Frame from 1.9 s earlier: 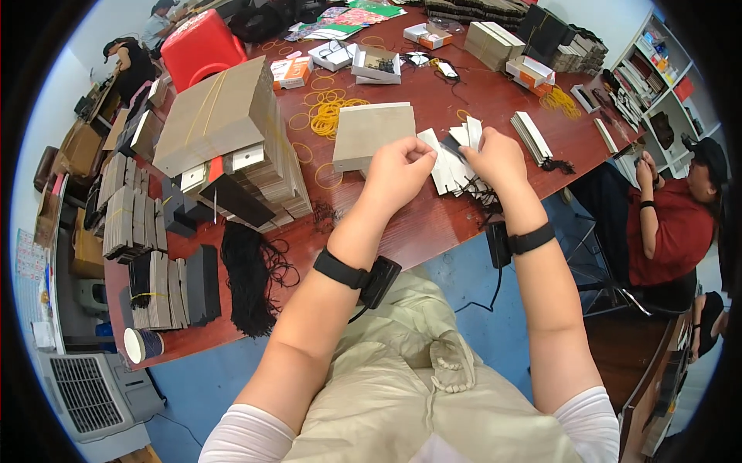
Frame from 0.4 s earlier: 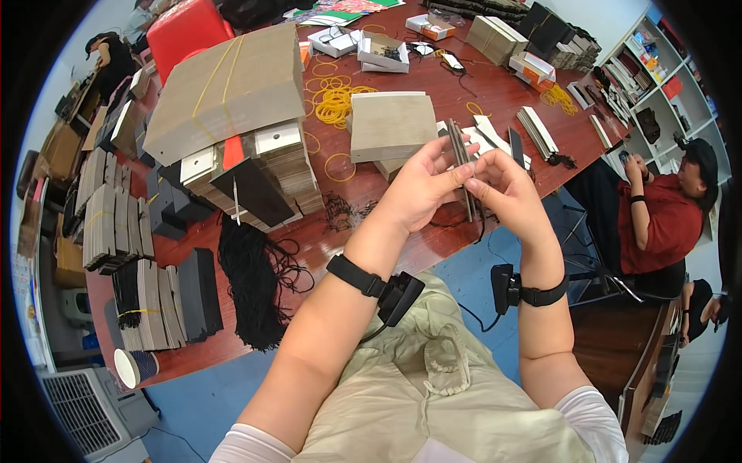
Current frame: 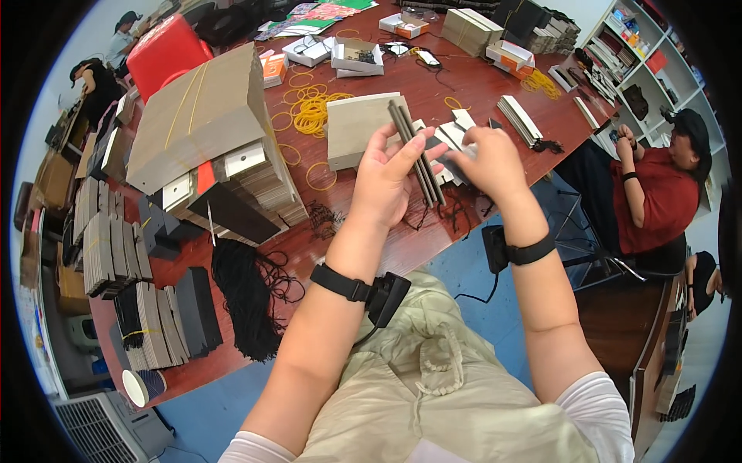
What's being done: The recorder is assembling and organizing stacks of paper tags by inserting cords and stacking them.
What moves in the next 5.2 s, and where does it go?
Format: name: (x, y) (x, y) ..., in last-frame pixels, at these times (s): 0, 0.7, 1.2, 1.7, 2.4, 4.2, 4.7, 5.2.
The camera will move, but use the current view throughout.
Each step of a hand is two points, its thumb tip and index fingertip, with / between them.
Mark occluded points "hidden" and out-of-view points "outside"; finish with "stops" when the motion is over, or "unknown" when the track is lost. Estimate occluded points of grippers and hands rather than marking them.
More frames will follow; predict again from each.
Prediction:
stack of corded paper tags: (415, 153) (413, 155) (409, 153) (415, 151) (441, 167) (416, 155) (402, 153) (404, 156)
left hand: (420, 140)/(411, 121) (409, 134)/(408, 123) (408, 137)/(408, 121) (410, 139)/(413, 122) (446, 170)/(449, 153) (428, 156)/(421, 133) (409, 139)/(416, 130) (408, 142)/(416, 134)
right hand: (456, 156)/(471, 146) (454, 162)/(470, 149) (443, 161)/(451, 154) (463, 152)/(471, 135) (460, 161)/(458, 140) (451, 176)/(470, 166) (483, 157)/(496, 150) (473, 161)/(484, 153)

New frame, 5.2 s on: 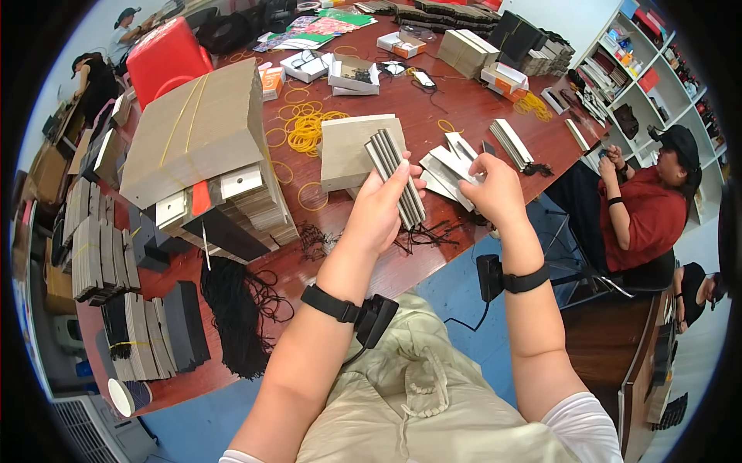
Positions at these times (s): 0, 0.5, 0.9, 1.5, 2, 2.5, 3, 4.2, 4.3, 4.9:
stack of corded paper tags: (395, 178) (392, 177) (396, 184) (402, 184) (440, 198) (447, 213) (465, 218) (385, 269) (382, 269) (361, 274)
left hand: (400, 165)/(408, 156) (401, 162)/(406, 154) (438, 191)/(426, 165) (439, 196)/(428, 170) (457, 221)/(447, 177) (459, 232)/(457, 206) (466, 251)/(466, 218) (425, 261)/(422, 224) (418, 257)/(416, 221) (383, 246)/(374, 207)
right hand: (463, 183)/(475, 175) (456, 195)/(474, 183) (441, 213)/(456, 200) (440, 214)/(455, 197) (441, 220)/(457, 205) (454, 238)/(464, 195) (452, 228)/(457, 198) (463, 250)/(404, 245) (441, 261)/(397, 256) (443, 254)/(446, 226)

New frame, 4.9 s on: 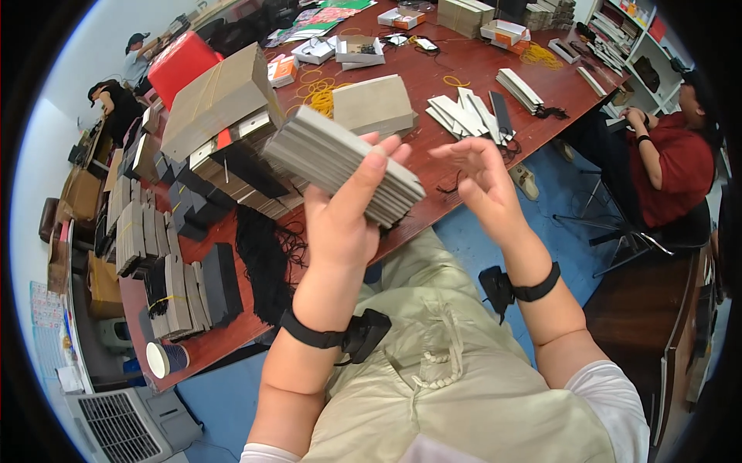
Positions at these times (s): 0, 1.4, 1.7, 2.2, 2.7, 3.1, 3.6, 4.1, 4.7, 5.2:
stack of corded paper tags: (344, 166) (336, 227) (309, 256) (331, 242) (305, 243) stops
stack of corded paper tags: (466, 117) (466, 117) (466, 117) (466, 117) (460, 113) (463, 110) (463, 117) (461, 114) (424, 131) (432, 164)
left hand: (371, 154)/(371, 135) (303, 313)/(289, 294) (301, 287)/(286, 257) (329, 268)/(316, 220) (325, 275)/(315, 221) (329, 288)/(323, 231) (341, 268)/(338, 210) (367, 241)/(373, 184) (434, 133)/(433, 126) (444, 184)/(438, 159)
right hand: (446, 176)/(449, 154) (362, 246)/(374, 210) (345, 272)/(343, 234) (343, 267)/(338, 207) (464, 130)/(486, 121) (459, 125)/(476, 128) (479, 119)/(489, 114) (461, 129)/(475, 118) (434, 161)/(449, 152) (450, 174)/(452, 121)

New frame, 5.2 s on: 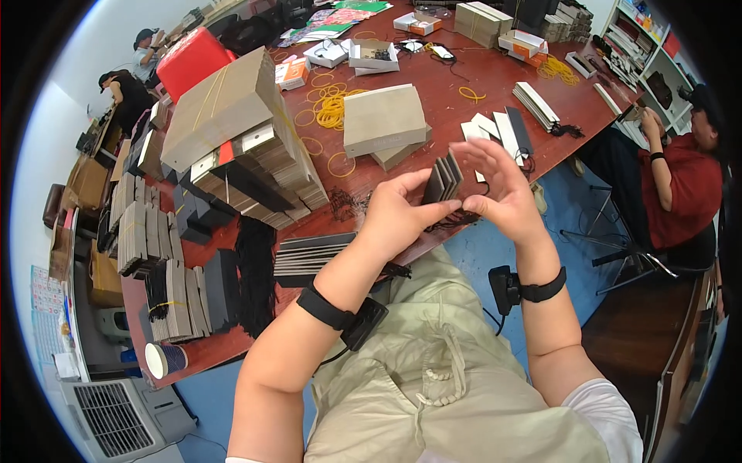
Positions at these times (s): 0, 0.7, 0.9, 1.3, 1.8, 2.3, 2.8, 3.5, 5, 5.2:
stack of corded paper tags: (443, 183) (424, 186) (421, 185) (417, 189) (411, 190) (419, 196) (420, 193) (425, 192) (445, 193) (438, 192)
left hand: (454, 206)/(449, 178) (442, 197)/(431, 169) (440, 194)/(428, 163) (435, 197)/(423, 165) (427, 193)/(416, 165) (435, 200)/(424, 171) (435, 193)/(425, 171) (444, 196)/(436, 176) (448, 216)/(441, 184) (441, 217)/(435, 190)
right hand: (461, 197)/(466, 141) (511, 129)/(528, 132) (513, 137)/(531, 132) (508, 150)/(526, 144) (516, 153)/(524, 143) (476, 162)/(498, 146) (486, 148)/(502, 145) (453, 178)/(469, 117) (454, 201)/(453, 163) (438, 210)/(436, 160)

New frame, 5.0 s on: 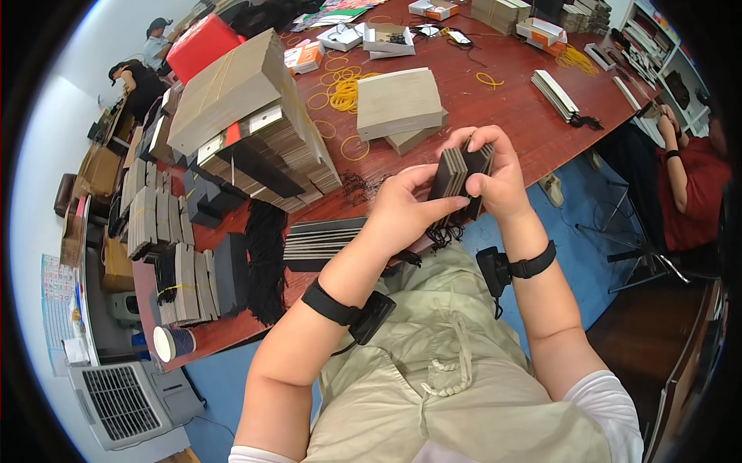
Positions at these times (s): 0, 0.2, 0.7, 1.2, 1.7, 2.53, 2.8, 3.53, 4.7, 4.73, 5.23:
stack of corded paper tags: (459, 179) (452, 179) (456, 187) (454, 171) (379, 136) (347, 95) (358, 92) (357, 135) (320, 219) (320, 216) (313, 217)
left hand: (461, 204)/(455, 170) (455, 204)/(449, 177) (463, 220)/(454, 189) (476, 214)/(467, 165) (411, 127)/(412, 102) (377, 64)/(383, 47) (395, 61)/(393, 45) (418, 124)/(413, 100) (338, 272)/(329, 227) (338, 271)/(328, 225) (331, 279)/(313, 222)
right hand: (468, 188)/(468, 149) (450, 197)/(450, 146) (439, 214)/(430, 144) (431, 194)/(435, 72) (438, 251)/(403, 238) (473, 224)/(468, 199) (461, 192)/(464, 195) (388, 246)/(450, 126) (365, 265)/(349, 226) (365, 264)/(348, 224) (478, 127)/(493, 103)

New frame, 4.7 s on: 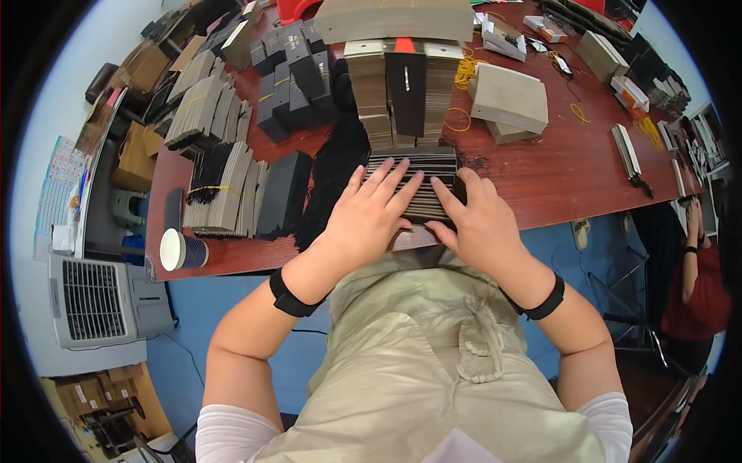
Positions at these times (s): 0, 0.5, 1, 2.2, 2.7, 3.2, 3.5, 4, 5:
small stack of corded paper tags: (626, 152) (626, 152) (625, 148) (516, 168) (517, 176) (530, 174) (515, 175) (415, 232) (426, 229)
left hand: (406, 227)/(419, 179) (397, 233)/(407, 170) (414, 230)/(435, 170) (539, 160)/(527, 145) (534, 171)/(526, 154) (551, 176)/(540, 155) (522, 161)/(517, 156) (389, 264)/(402, 203) (406, 243)/(416, 194)
right hand: (439, 230)/(443, 185) (569, 152)/(586, 138) (624, 161)/(637, 165) (579, 172)/(582, 167) (632, 165)/(637, 171) (547, 214)/(555, 202) (516, 225)/(537, 204) (428, 250)/(432, 223) (424, 209)/(433, 159)

